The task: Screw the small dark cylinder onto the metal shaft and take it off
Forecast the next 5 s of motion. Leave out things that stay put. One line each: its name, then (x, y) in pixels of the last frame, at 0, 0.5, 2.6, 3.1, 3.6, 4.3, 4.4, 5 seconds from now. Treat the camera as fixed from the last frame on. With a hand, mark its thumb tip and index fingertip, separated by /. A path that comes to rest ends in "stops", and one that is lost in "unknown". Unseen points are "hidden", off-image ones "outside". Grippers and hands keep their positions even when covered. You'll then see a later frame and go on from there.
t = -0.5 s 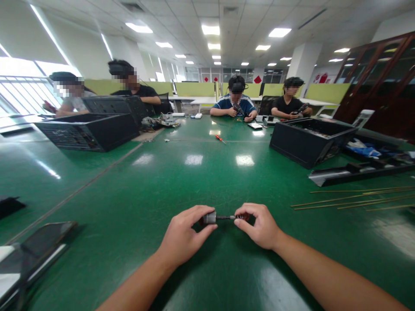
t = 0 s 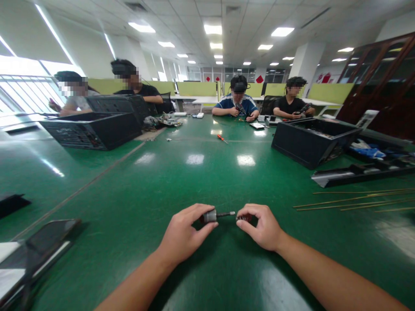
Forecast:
metal shaft with cylindrical base: (213, 216) (199, 201) (92, 253) (120, 236) (137, 226) (219, 223) stops
left hand: (214, 225)/(215, 211) (200, 203)/(197, 189) unknown
right hand: (238, 222)/(237, 224) (238, 221)/(238, 223) (235, 226)/(224, 230) (235, 231)/(223, 231) (232, 236)/(220, 220) (233, 233)/(229, 213) (232, 234)/(228, 217) (229, 229)/(225, 225)

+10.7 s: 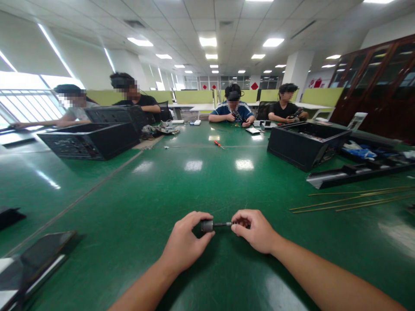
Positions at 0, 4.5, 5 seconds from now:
metal shaft with cylindrical base: (211, 225) (130, 243) (218, 231)
small dark cylinder: (243, 223) hidden (242, 231)
left hand: (210, 231)/(212, 221) (155, 245)/(153, 233) (219, 236)/(224, 227)
right hand: (233, 228)/(232, 228) (224, 253)/(215, 242) (236, 242)/(228, 225)

